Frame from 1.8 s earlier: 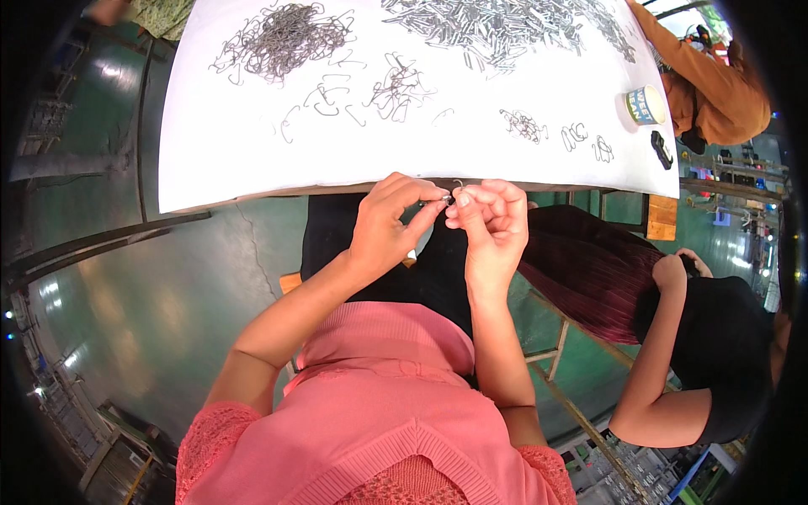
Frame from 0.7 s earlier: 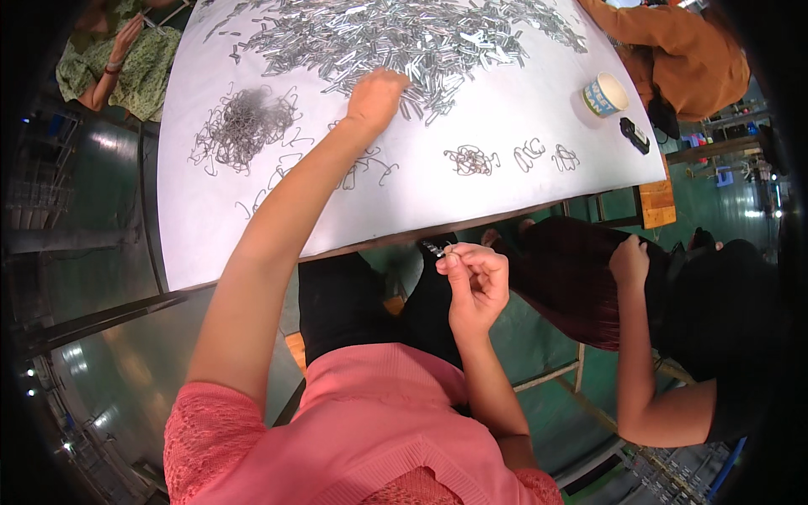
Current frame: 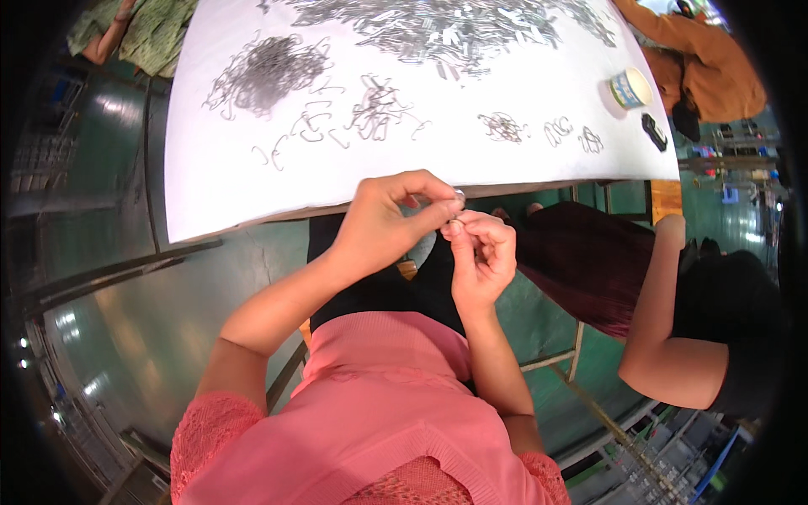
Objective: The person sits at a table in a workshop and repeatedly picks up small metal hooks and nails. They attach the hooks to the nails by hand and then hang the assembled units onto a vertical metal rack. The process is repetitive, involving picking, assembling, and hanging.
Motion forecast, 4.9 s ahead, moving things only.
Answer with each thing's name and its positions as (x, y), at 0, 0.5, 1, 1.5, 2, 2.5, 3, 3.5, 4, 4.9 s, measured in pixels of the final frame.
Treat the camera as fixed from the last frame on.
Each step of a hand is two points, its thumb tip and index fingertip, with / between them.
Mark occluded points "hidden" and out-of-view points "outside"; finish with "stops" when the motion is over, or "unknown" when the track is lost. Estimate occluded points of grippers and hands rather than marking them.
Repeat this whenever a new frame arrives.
bunch of assembled metal hooks and pins: (451, 222) (419, 226) (416, 226) (423, 227) (448, 225) (461, 221) (461, 222) (446, 238) (435, 235) (409, 229)
curved wire hook: (280, 141) (280, 141) (290, 147) (401, 169) (457, 215) hidden hidden hidden hidden hidden
silver metal pin: hidden hidden hidden hidden hidden hidden hidden (449, 155) (443, 209) hidden
left hand: (451, 209)/(452, 202) (419, 235)/(419, 225) (416, 234)/(414, 225) (419, 233)/(419, 224) (438, 233)/(444, 215) (441, 94)/(434, 80) (424, 72)/(427, 67) (444, 153)/(443, 152) (435, 218)/(434, 213) (416, 233)/(414, 214)
right hand: (456, 228)/(468, 227) (378, 151)/(377, 146) (300, 140)/(300, 137) (411, 167)/(410, 164) (463, 223)/(462, 218) (482, 231)/(480, 228) (476, 231)/(473, 225) (453, 243)/(453, 236) (444, 239)/(454, 231) (331, 168)/(333, 160)

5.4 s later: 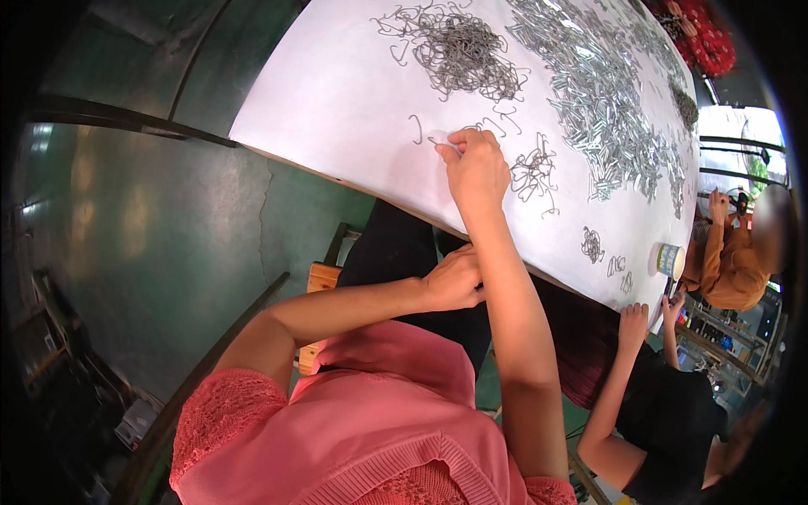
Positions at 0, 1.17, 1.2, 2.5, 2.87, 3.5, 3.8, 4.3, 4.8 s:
bunch of assembled metal hooks and pins: hidden (533, 292) (534, 293) (554, 305) (547, 306) (546, 301) (525, 280) (506, 278) (512, 281)
curved wire hook: (434, 143) (566, 300) (563, 303) hidden hidden hidden hidden hidden hidden
silver metal pin: hidden hidden hidden hidden (578, 270) (558, 306) hidden hidden hidden
left hand: (495, 289)/(505, 269) (525, 295)/(529, 290) (525, 296)/(531, 290) (579, 170)/(584, 165) (574, 273)/(574, 266) (544, 308)/(552, 302) (516, 286)/(523, 281) (509, 285)/(515, 277) (508, 287)/(510, 281)
right hand: (440, 150)/(453, 144) (558, 299)/(553, 292) (557, 301)/(552, 294) (557, 316)/(558, 312) (548, 314)/(549, 308) (541, 309)/(549, 299) (559, 248)/(559, 238) (485, 146)/(487, 139) (492, 102)/(470, 75)

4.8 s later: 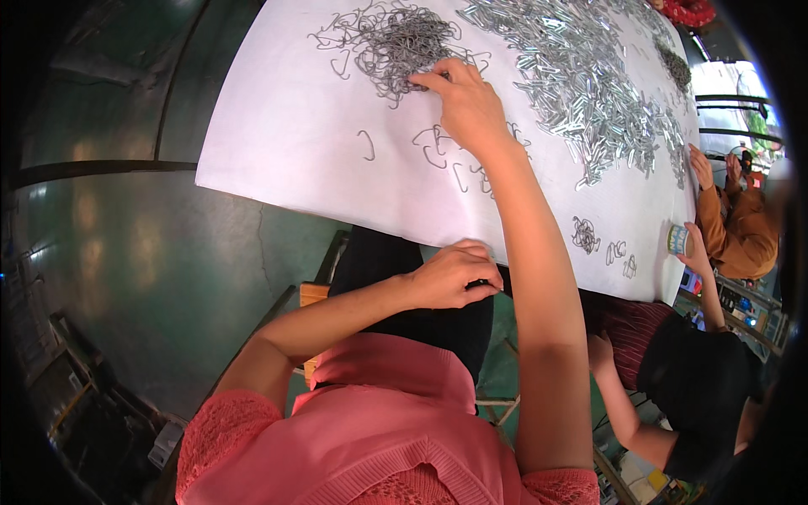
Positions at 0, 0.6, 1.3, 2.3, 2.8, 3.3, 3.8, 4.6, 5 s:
bunch of assembled metal hooks and pins: (496, 287) (499, 289) hidden (479, 279) stops
curved wire hook: hidden hidden (378, 112) (607, 274) (592, 242) hidden hidden hidden hidden
small tangled pile of wire hooks: (585, 235) (585, 235) (585, 235) (585, 235) (585, 235) (585, 235) (585, 235) (564, 223) (570, 232)
left hand: (493, 294)/(494, 288) (495, 295)/(496, 289) (489, 293)/(505, 273) (473, 282)/(479, 276) stops
right hand: (454, 97)/(424, 73) (450, 122)/(419, 105) (389, 118)/(394, 116) (604, 275)/(605, 271) (597, 251)/(598, 248) (622, 269)/(628, 263) (627, 261)/(634, 255) (556, 218)/(568, 210) (592, 232)/(605, 227)

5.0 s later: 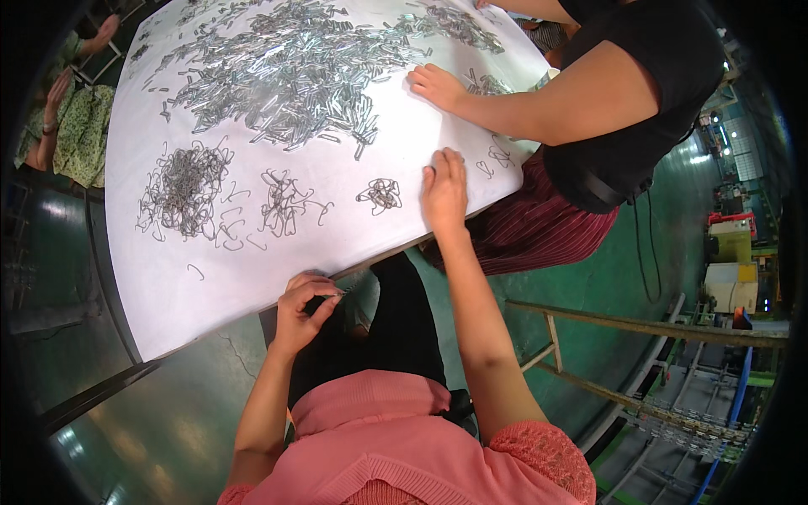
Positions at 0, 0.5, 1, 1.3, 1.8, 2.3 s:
bunch of assembled metal hooks and pins: (337, 295) (341, 294) (349, 298) (352, 297) stops
left hand: (336, 299)/(335, 294) (341, 302)/(338, 297) (350, 304)/(347, 299) (354, 303)/(349, 297) (360, 301)/(355, 291) (361, 299)/(357, 290)
right hand: (427, 170)/(437, 154) (466, 172)/(481, 157) (386, 182)/(397, 143) (280, 194)/(269, 145) (228, 208)/(206, 211) (227, 221)/(200, 224)

